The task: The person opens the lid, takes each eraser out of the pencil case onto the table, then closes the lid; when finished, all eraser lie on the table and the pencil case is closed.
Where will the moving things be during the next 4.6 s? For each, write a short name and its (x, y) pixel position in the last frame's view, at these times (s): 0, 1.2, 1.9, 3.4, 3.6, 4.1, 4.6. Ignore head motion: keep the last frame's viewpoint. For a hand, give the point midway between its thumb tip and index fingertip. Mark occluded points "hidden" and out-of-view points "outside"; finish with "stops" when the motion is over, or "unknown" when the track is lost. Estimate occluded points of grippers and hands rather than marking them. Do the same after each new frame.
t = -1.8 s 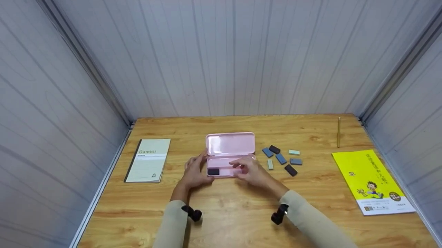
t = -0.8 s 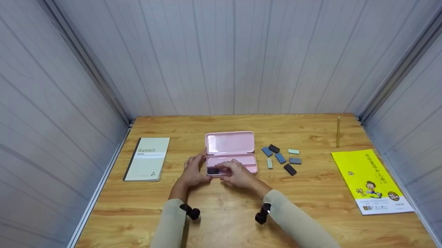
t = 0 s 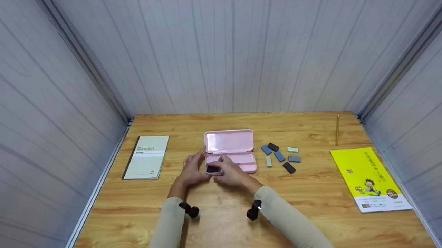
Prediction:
black eraser: (212, 169) (212, 169) (212, 169) (221, 161) (225, 161) (239, 162) (254, 160)
right hand: (208, 171) (208, 171) (207, 171) (216, 162) (221, 162) (234, 161) (249, 159)

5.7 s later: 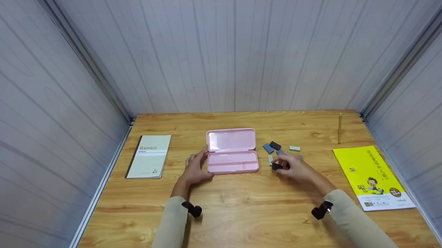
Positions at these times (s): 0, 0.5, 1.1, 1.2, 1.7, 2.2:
right hand: (272, 166) (272, 169) (272, 164) (271, 163) (265, 153) (257, 138)

